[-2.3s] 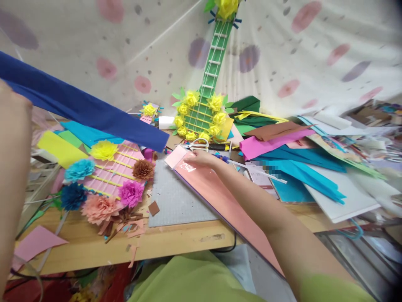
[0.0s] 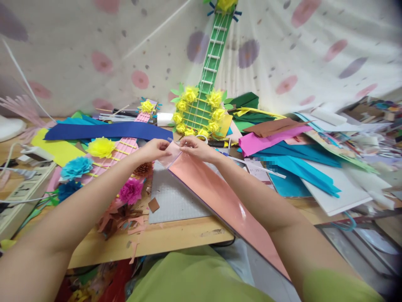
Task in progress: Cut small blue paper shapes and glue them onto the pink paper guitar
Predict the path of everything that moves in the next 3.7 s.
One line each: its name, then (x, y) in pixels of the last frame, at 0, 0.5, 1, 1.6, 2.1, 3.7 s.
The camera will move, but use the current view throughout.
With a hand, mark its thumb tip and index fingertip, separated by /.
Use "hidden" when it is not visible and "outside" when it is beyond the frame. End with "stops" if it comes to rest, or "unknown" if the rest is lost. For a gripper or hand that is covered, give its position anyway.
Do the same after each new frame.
plastic packet of pink paper: (220, 195) (220, 197) (219, 198) (215, 200) (219, 196) (282, 124)
left hand: (174, 156)/(173, 151) (173, 156)/(172, 152) (175, 162)/(176, 155) (174, 168)/(180, 162) (178, 164)/(176, 156) (159, 130)/(160, 133)
right hand: (180, 148)/(180, 149) (178, 148)/(178, 149) (177, 148)/(176, 149) (173, 150)/(172, 150) (175, 144)/(177, 139) (187, 138)/(184, 132)

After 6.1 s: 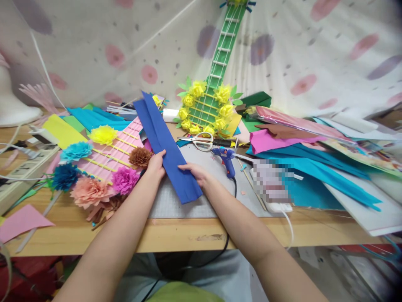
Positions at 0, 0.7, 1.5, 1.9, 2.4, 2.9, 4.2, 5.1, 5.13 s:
long dark blue paper strip: (165, 147) (170, 137) (160, 132) (155, 130) (157, 131) (157, 132) (158, 132) (181, 115) (181, 114)
blue hot glue gun: (226, 159) (226, 159) (226, 159) (226, 160) (235, 155) (228, 160) stops
white-handled scissors: (197, 140) (197, 140) (197, 140) (197, 140) (197, 140) (197, 140) (190, 143) (207, 131) (207, 131)
left hand: (167, 151)/(170, 147) (183, 165)/(182, 160) (180, 165)/(178, 160) (177, 163)/(173, 157) (177, 162)/(176, 154) (177, 164)/(175, 156) (177, 163)/(167, 151) (175, 156)/(170, 153) (176, 156)/(171, 153)

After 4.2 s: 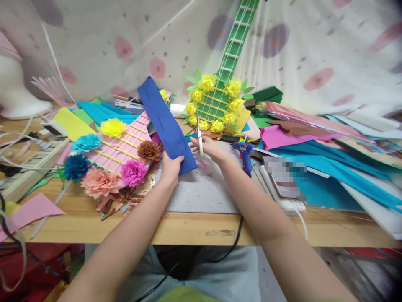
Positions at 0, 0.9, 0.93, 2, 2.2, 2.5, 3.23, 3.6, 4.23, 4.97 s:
long dark blue paper strip: (166, 125) (190, 107) (190, 107) (180, 110) (181, 113) (180, 113) (160, 112) (162, 135) (208, 53) (253, 80)
white-handled scissors: (200, 137) (216, 125) (216, 125) (213, 164) (211, 161) (207, 161) (211, 155) (197, 127) (275, 22) (303, 74)
left hand: (185, 157)/(175, 145) (184, 149)/(178, 146) (185, 150)/(179, 147) (177, 154)/(177, 148) (181, 158)/(181, 151) (176, 157)/(176, 152) (149, 136)/(146, 128) (142, 164)/(137, 149) (177, 145)/(175, 143) (200, 134)/(198, 134)
right hand: (187, 139)/(193, 143) (200, 119)/(205, 122) (200, 118)/(205, 122) (210, 173)/(214, 178) (211, 170)/(213, 176) (207, 167)/(209, 176) (212, 156)/(203, 166) (184, 114)/(180, 121) (230, 46)/(233, 43) (280, 77)/(274, 72)

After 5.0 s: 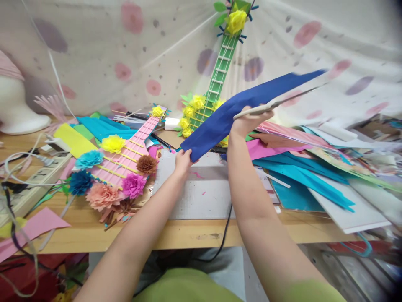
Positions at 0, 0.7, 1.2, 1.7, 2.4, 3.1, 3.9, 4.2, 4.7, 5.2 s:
long dark blue paper strip: (234, 107) (211, 142) (213, 145) stops
white-handled scissors: (270, 107) (226, 149) (198, 176) (198, 179) (188, 175) stops
left hand: (192, 149)/(191, 149) (174, 159)/(171, 160) (176, 161)/(174, 161) (177, 161)/(172, 160) (177, 165)/(175, 164) (180, 169)/(174, 168) (180, 171)/(174, 168) (180, 171)/(174, 168) (179, 170)/(176, 167) (177, 167)/(175, 167)

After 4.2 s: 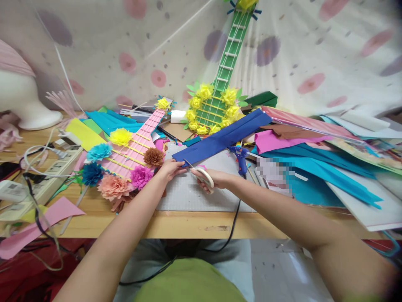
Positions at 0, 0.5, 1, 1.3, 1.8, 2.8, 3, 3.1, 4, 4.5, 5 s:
white-handled scissors: (196, 170) (197, 170) (197, 170) (194, 168) (193, 167) (194, 168) (195, 166) (194, 166) (191, 165) (191, 165) (204, 161)
left hand: (186, 163)/(181, 161) (186, 163)/(183, 159) (184, 159)/(182, 160) (184, 159)/(182, 161) (183, 161)/(183, 161) (179, 156)/(181, 159) (180, 158)/(181, 160) (180, 158)/(181, 160) (179, 158)/(180, 159) (179, 157)/(180, 159) (184, 165)/(180, 159)
right hand: (189, 169)/(198, 181) (189, 171)/(199, 179) (191, 168)/(200, 182) (190, 163)/(199, 181) (188, 163)/(198, 179) (190, 168)/(199, 177) (190, 164)/(199, 180) (189, 162)/(198, 179) (184, 164)/(194, 174) (185, 166)/(194, 175) (197, 163)/(207, 171)

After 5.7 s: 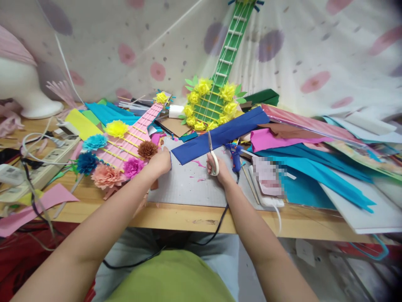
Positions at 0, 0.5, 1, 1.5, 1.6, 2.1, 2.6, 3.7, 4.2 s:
white-handled scissors: (212, 153) (213, 152) (211, 152) (206, 148) (205, 147) (209, 165) (206, 168) (200, 164) (201, 164)
left hand: (170, 163)/(169, 155) (180, 155)/(180, 147) (184, 146)/(184, 142) (183, 143)/(183, 143) (183, 149)/(182, 149) (185, 155)/(183, 154) (185, 154)/(183, 154) (186, 156)/(182, 156) (183, 151)/(184, 154)
right hand: (207, 154)/(208, 161) (208, 153)/(209, 162) (202, 154)/(205, 160) (193, 148)/(197, 149) (192, 148)/(196, 149) (205, 163)/(210, 177) (204, 165)/(208, 180) (195, 162)/(203, 174) (195, 165)/(204, 174)

